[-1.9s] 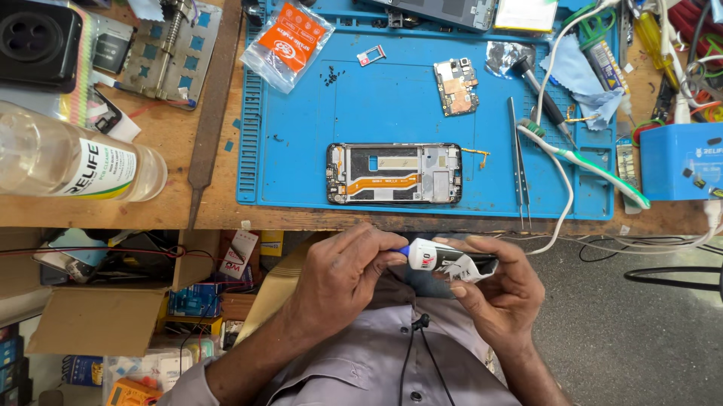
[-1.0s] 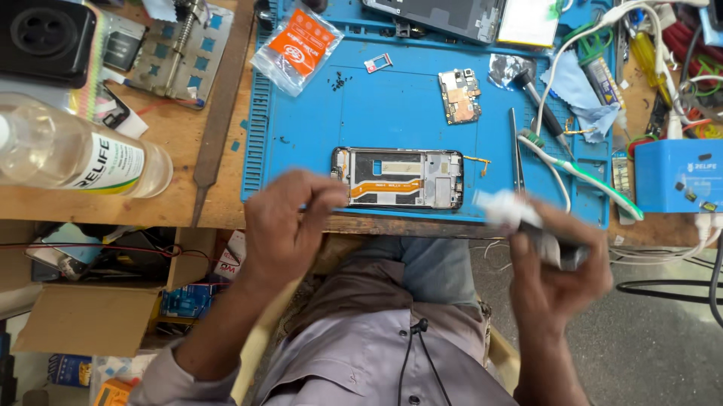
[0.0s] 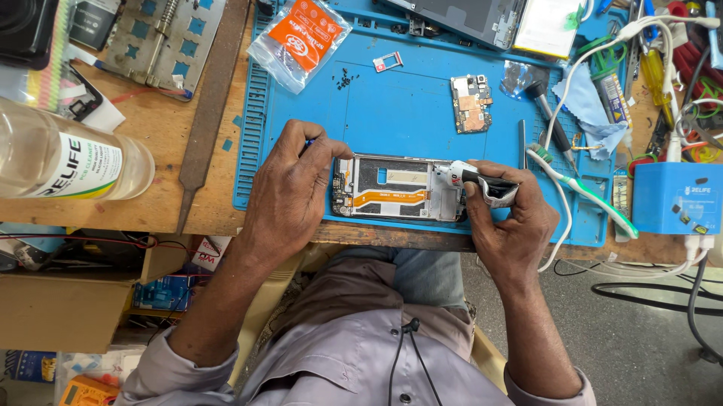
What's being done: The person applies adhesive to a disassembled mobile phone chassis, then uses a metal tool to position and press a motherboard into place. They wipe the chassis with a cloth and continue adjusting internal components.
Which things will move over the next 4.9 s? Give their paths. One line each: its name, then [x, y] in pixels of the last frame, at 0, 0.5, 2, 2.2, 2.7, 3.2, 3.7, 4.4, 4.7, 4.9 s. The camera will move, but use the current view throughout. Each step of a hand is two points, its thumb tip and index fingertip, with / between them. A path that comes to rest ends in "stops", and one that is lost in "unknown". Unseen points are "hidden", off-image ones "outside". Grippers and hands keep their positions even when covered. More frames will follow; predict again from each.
black and white glue tube: [480, 184] [520, 174] [493, 217] [485, 214] [499, 172] [486, 182] [486, 183] [479, 183] stops
blue glue cap: [308, 143] hidden [318, 161] stops
left hand: [334, 159]/[343, 152] [340, 162]/[341, 144] [444, 211]/[443, 202] [436, 211]/[434, 211] [374, 224]/[359, 152] [377, 229]/[364, 156] [379, 229]/[366, 158] [373, 227]/[360, 158] stops
right hand: [468, 184]/[485, 171] [526, 176]/[527, 164] [498, 224]/[511, 200] [485, 224]/[506, 203] [485, 171]/[504, 160] [473, 178]/[492, 168] [472, 181]/[492, 171] [465, 180]/[484, 170] stops

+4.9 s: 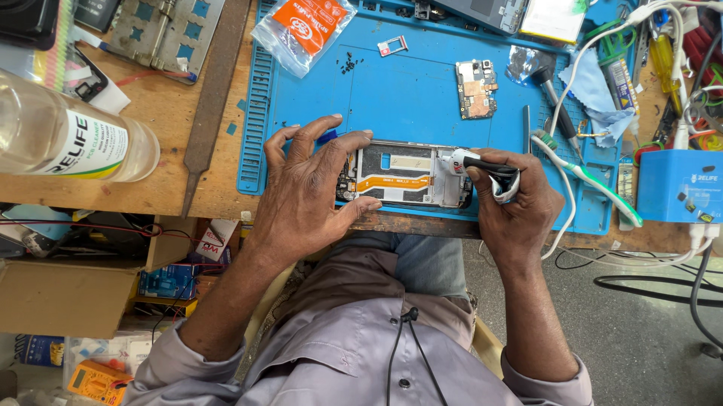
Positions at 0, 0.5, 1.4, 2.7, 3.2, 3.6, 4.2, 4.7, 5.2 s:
black and white glue tube: [483, 169] [514, 166] [480, 164] [478, 160] [476, 164] [475, 166] [487, 164] [582, 170] [620, 217]
blue glue cap: [328, 136] [328, 136] [328, 136] [328, 136] [328, 136] [328, 136] [328, 136] [319, 122] [292, 100]
phone chassis with orange ribbon: [404, 174] [401, 175] [398, 174] [398, 172] [395, 172] [394, 171] [393, 169] [402, 158] [402, 158]
left hand: [377, 209]/[366, 137] [374, 208]/[362, 138] [371, 205]/[359, 132] [372, 206]/[358, 134] [371, 205]/[357, 133] [372, 204]/[356, 134] [369, 200]/[353, 129] [316, 135]/[315, 110] [286, 112]/[275, 96]
right hand: [471, 167]/[491, 157] [499, 161]/[517, 158] [466, 161]/[485, 151] [466, 158]/[485, 149] [462, 161]/[482, 153] [464, 163]/[481, 155] [475, 156]/[492, 151] [601, 188]/[591, 173] [621, 222]/[625, 208]

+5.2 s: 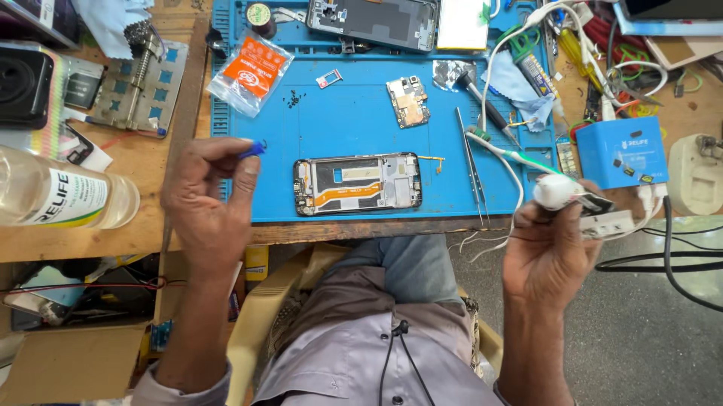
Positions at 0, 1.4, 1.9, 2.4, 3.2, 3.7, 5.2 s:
black and white glue tube: [576, 203] [467, 211] [466, 212] [437, 252] [295, 96] [286, 97] [286, 97]
blue glue cap: [254, 149] [382, 202] [381, 202] [380, 243] [248, 109] hidden [245, 115]
small orange flex cable: [434, 160] [434, 160] [434, 160] [434, 160] [434, 160] [437, 153] [431, 143]
left hand: [255, 159]/[243, 148] [381, 204]/[387, 195] [381, 204]/[387, 195] [388, 244]/[383, 232] [282, 118]/[263, 92] [309, 142]/[287, 98] [371, 149]/[377, 132]
right hand: [577, 207]/[580, 194] [461, 211]/[467, 196] [459, 213]/[465, 197] [422, 254]/[439, 234] [462, 157]/[460, 146] [453, 156]/[461, 148] [449, 144]/[458, 136]

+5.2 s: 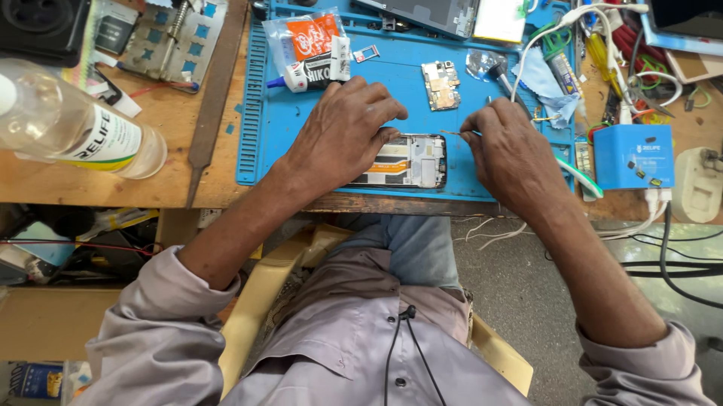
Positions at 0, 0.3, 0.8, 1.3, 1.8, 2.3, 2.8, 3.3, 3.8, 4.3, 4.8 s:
small orange flex cable: [452, 133] [412, 134] stops
metal tweezers: [489, 100] [489, 100] [489, 100] [489, 100] [498, 146] [550, 149] [504, 153] [520, 141] [528, 127] [543, 132] [537, 135]
green and white toothbrush: [576, 175] [576, 175] [576, 175] [576, 175] [576, 175] [598, 178] [580, 156] [565, 137] stops
left hand: [391, 134]/[400, 117] [382, 146]/[397, 126] [401, 128]/[390, 125] [398, 119]/[389, 117] [397, 123]/[388, 119] [397, 130]/[386, 125] [389, 127]/[380, 124] [395, 129]/[386, 123] stops
right hand: [464, 138]/[472, 132] [430, 134]/[436, 124] [429, 133]/[436, 127] [505, 122]/[509, 113] [510, 182]/[516, 181] [526, 169]/[527, 143] [502, 177]/[504, 110] [494, 171]/[562, 99] [491, 153]/[577, 102] [493, 154]/[605, 118] [479, 150]/[538, 113]

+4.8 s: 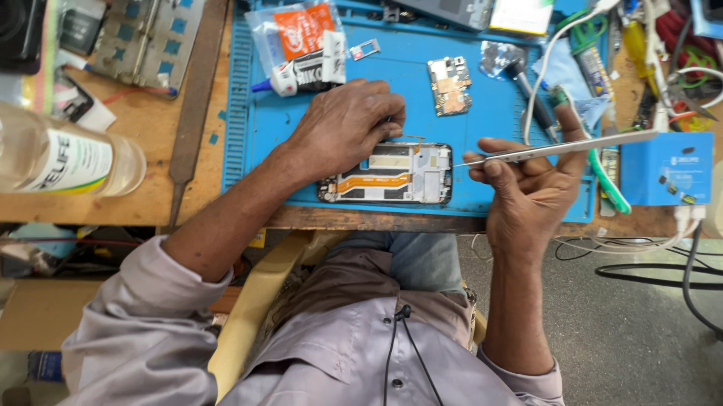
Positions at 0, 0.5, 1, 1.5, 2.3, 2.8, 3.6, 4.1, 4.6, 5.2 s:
metal tweezers: [556, 149] [512, 167] [508, 169] [505, 166] [505, 168] [508, 166] [507, 164] stops
phone chassis with orange ribbon: [385, 174] [385, 174] [385, 174] [385, 174] [385, 174] [385, 174] [385, 174] [410, 180] [409, 181] [400, 179]
left hand: [398, 130]/[389, 125] [399, 132]/[389, 125] [396, 133]/[388, 127] [396, 133]/[386, 129] [397, 135]/[387, 130] [396, 136]/[384, 132] [405, 182]/[410, 156] [404, 189]/[410, 159] [402, 188]/[412, 156] [399, 181]/[403, 157]
right hand: [489, 158]/[559, 116] [454, 161]/[466, 152] [449, 163]/[459, 156] [448, 161]/[457, 154] [449, 164]/[459, 156] [450, 161]/[460, 155] [451, 158]/[461, 153] [448, 157]/[457, 150] stops

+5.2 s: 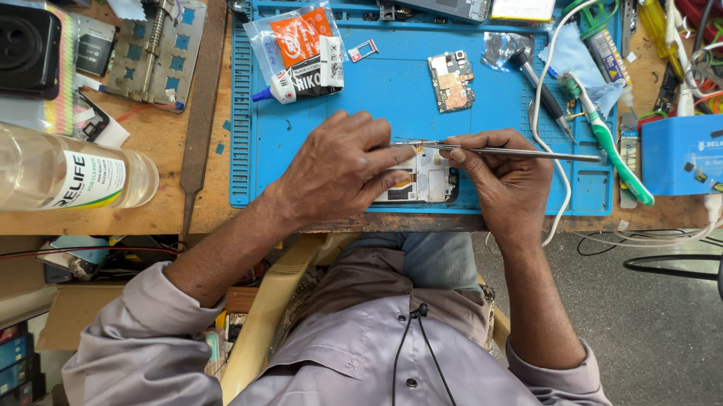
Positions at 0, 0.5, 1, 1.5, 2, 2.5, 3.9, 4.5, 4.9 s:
metal tweezers: [515, 152] [511, 155] [517, 154] [541, 147] [534, 142] [525, 110] stops
phone motherboard: [451, 81] [451, 81] [451, 81] [451, 81] [451, 81] [451, 81] [486, 139] [491, 134] [480, 147]
phone chassis with orange ribbon: [404, 178] [403, 177] [403, 177] [391, 174] [391, 174] [391, 174] [401, 161] [376, 158] [406, 162]
left hand: [405, 180]/[408, 155] [402, 167]/[401, 153] [400, 167]/[403, 152] [385, 146]/[390, 123] [270, 160]/[252, 122] [320, 120]/[321, 89] [390, 208]/[404, 173] [455, 181]/[445, 169] [408, 178]/[400, 169]
right hand: [455, 150]/[464, 143] [453, 154]/[461, 147] [455, 154]/[465, 146] [477, 143]/[491, 127] [526, 165]/[547, 125] [521, 131]/[525, 115] [496, 158]/[512, 141] [499, 155]/[513, 144] [491, 163]/[501, 149]

